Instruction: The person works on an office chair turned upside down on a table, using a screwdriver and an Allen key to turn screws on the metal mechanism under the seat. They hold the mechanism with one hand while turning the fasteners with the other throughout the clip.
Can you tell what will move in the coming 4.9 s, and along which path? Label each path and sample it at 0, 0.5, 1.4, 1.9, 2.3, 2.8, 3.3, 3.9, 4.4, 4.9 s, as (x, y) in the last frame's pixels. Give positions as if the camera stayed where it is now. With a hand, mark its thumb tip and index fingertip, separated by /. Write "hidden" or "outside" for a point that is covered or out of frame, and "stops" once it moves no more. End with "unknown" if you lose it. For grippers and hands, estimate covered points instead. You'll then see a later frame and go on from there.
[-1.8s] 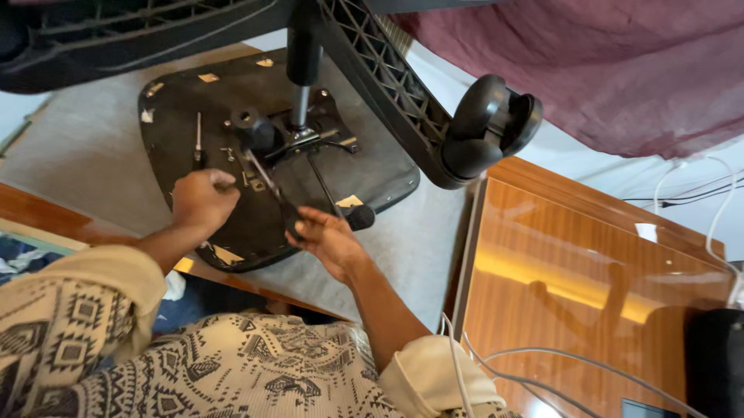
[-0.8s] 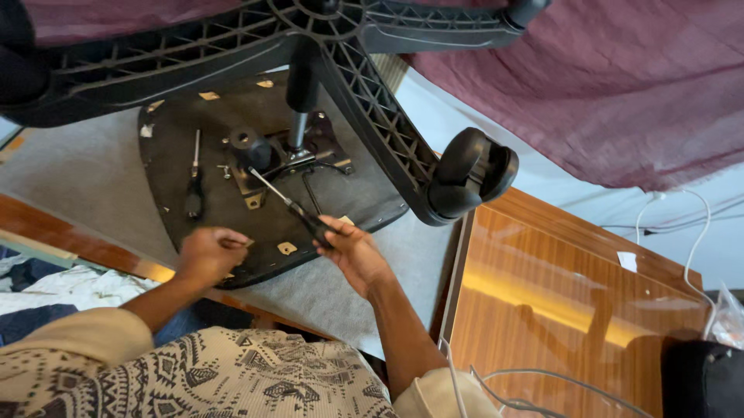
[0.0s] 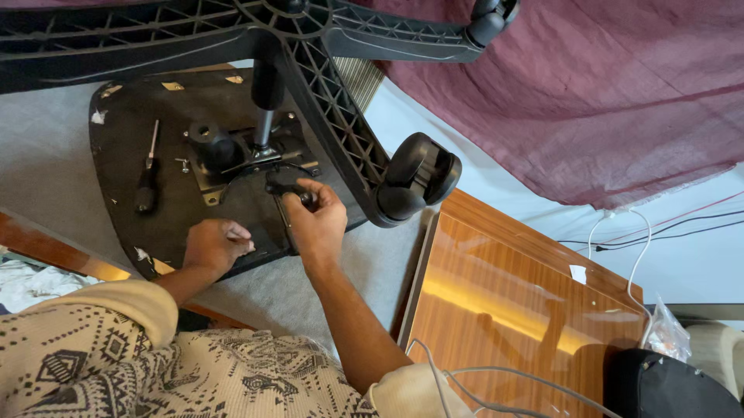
black-handled screwdriver with long shaft: (291, 193) (277, 195) (261, 213) (259, 211) (258, 212) (256, 214) (254, 217) (247, 216) (240, 221) (240, 234)
small metal screw: (246, 240) (250, 244) (248, 245) (247, 245) (247, 246) (245, 247) (244, 249) (242, 250) (233, 259) (233, 259)
left hand: (249, 245)/(245, 238) (252, 248)/(251, 244) (246, 251)/(249, 243) (246, 252)/(247, 243) (245, 252)/(246, 243) (248, 254)/(241, 244) (245, 253)/(242, 246) (245, 253)/(239, 253) (218, 239)/(230, 216) (240, 243)/(236, 221)
right hand: (291, 195)/(298, 184) (270, 184)/(281, 169) (254, 215)/(257, 191) (252, 213)/(257, 187) (250, 213)/(256, 188) (247, 211)/(255, 194) (232, 212)/(262, 219) (220, 210)/(251, 210) (211, 216)/(248, 219) (219, 229)/(254, 234)

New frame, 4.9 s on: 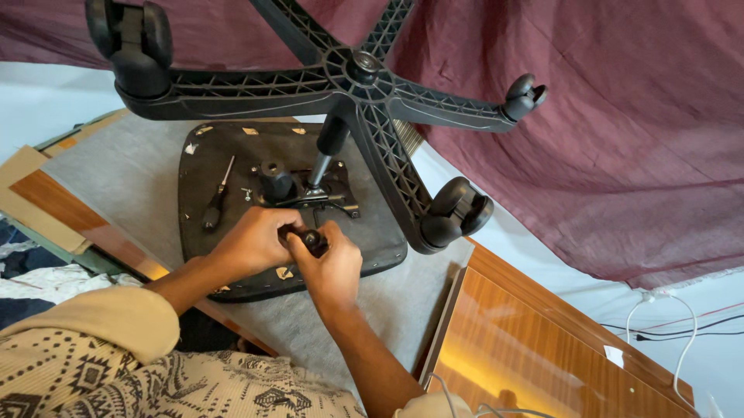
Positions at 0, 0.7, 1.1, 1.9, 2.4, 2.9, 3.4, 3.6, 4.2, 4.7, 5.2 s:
black-handled screwdriver with long shaft: (303, 243) (315, 254) (318, 253) (301, 237) (304, 233) (306, 229) hidden hidden hidden hidden (279, 233)
left hand: (301, 251)/(300, 233) (292, 280)/(284, 253) (293, 270)/(289, 269) (290, 270)/(286, 270) (295, 265)/(283, 271) (291, 268)/(284, 272) (296, 267)/(288, 268) (294, 266)/(289, 265) (291, 269)/(290, 269) (289, 269)/(288, 266) (297, 247)/(286, 233)
right hand: (291, 235)/(316, 243) (301, 243)/(325, 235) (307, 246)/(323, 241) (293, 242)/(310, 224) (290, 232)/(309, 235) (295, 226)/(313, 216) (293, 222)/(325, 232) (294, 222)/(308, 211) (292, 226)/(317, 237) (297, 217)/(323, 243) (286, 215)/(314, 241)

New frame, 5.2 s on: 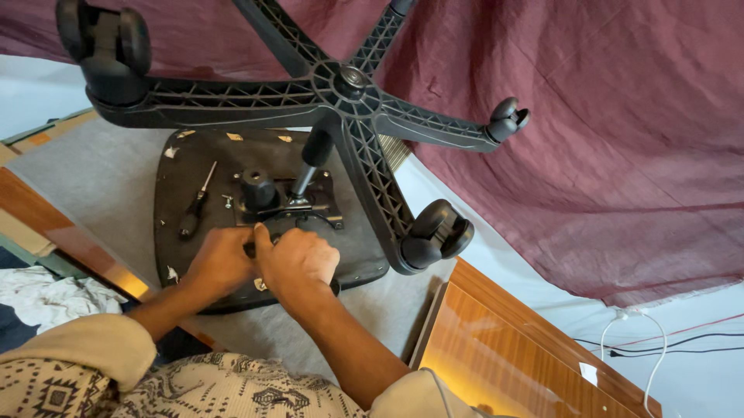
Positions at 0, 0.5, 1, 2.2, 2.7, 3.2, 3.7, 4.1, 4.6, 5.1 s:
black-handled screwdriver with long shaft: (253, 247) (278, 244) (277, 252) (278, 250) (275, 247) (278, 246) stops
left hand: (272, 262)/(261, 247) (269, 282)/(288, 231) (271, 257)/(279, 219) (270, 263)/(292, 205) (266, 254)/(283, 195) (268, 259)/(282, 207) (273, 259)/(288, 218) (273, 264)/(286, 226) (279, 265)/(290, 231) (277, 261)/(283, 227)
right hand: (261, 229)/(290, 257) (266, 242)/(285, 240) (273, 243)/(281, 230) (268, 242)/(282, 230) (270, 243)/(279, 227) (266, 242)/(285, 233) (269, 242)/(294, 246) (265, 245)/(290, 253) (265, 246)/(289, 247) (263, 240)/(289, 240)

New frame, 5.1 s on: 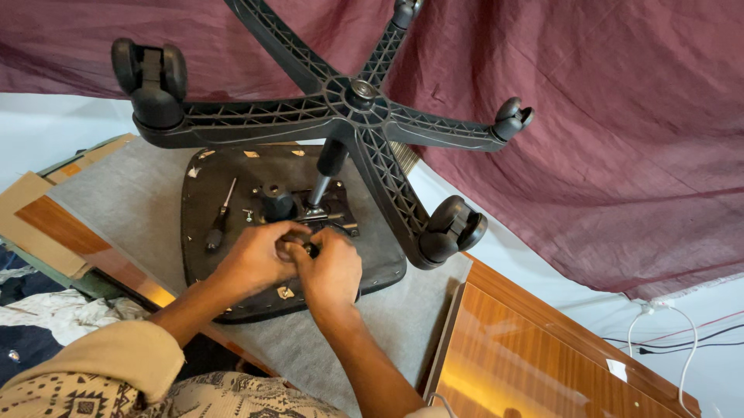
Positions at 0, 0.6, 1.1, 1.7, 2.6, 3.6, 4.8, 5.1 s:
left hand: (303, 266)/(307, 233) (300, 265)/(304, 237) (303, 268)/(311, 221) (302, 266)/(317, 230) (304, 271)/(314, 249) (300, 279)/(309, 215) (298, 270)/(306, 214) (303, 273)/(313, 243)
right hand: (291, 245)/(314, 245) (286, 252)/(309, 251) (293, 247)/(307, 243) (292, 248)/(307, 241) (294, 260)/(310, 255) (299, 260)/(307, 247) (292, 258)/(295, 247) (291, 256)/(313, 261)

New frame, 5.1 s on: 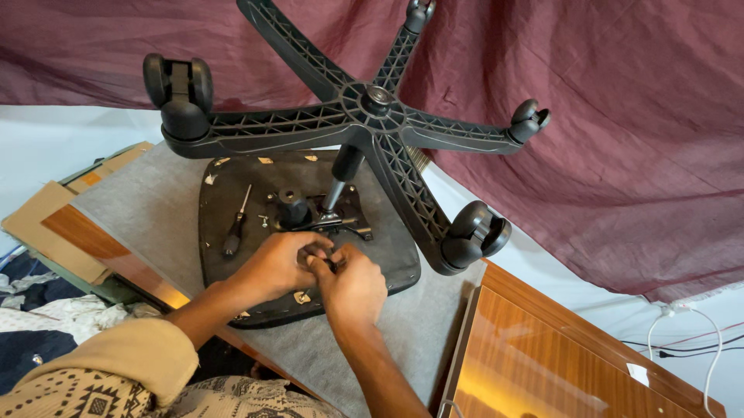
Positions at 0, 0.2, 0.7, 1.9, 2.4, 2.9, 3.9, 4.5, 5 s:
left hand: (323, 278)/(332, 247) (321, 280)/(330, 235) (319, 273)/(325, 247) (321, 273)/(325, 249) (319, 272)/(324, 251) (316, 270)/(324, 240) (323, 286)/(332, 247) (322, 278)/(327, 247) (322, 292)/(329, 225)
right hand: (313, 261)/(333, 265) (311, 260)/(325, 251) (308, 256)/(336, 265) (311, 252)/(340, 263) (308, 255)/(338, 264) (308, 253)/(331, 255) (313, 266)/(329, 266) (318, 253)/(336, 260) (312, 262)/(334, 269)

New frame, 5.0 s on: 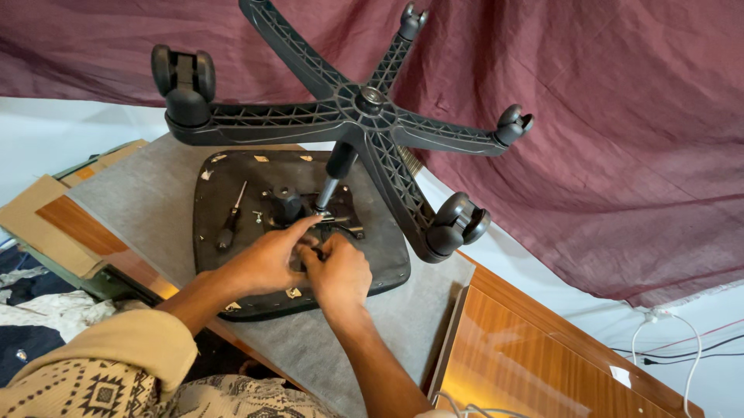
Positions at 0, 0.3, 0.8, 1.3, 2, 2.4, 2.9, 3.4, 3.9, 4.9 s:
left hand: (312, 280)/(321, 216) (306, 270)/(317, 222) (303, 263)/(314, 213) stops
right hand: (303, 251)/(324, 258) (298, 250)/(317, 242) (299, 243)/(320, 240) (300, 247)/(313, 239) (297, 248)/(317, 253) (302, 250)/(319, 252) (307, 253)/(314, 238) stops

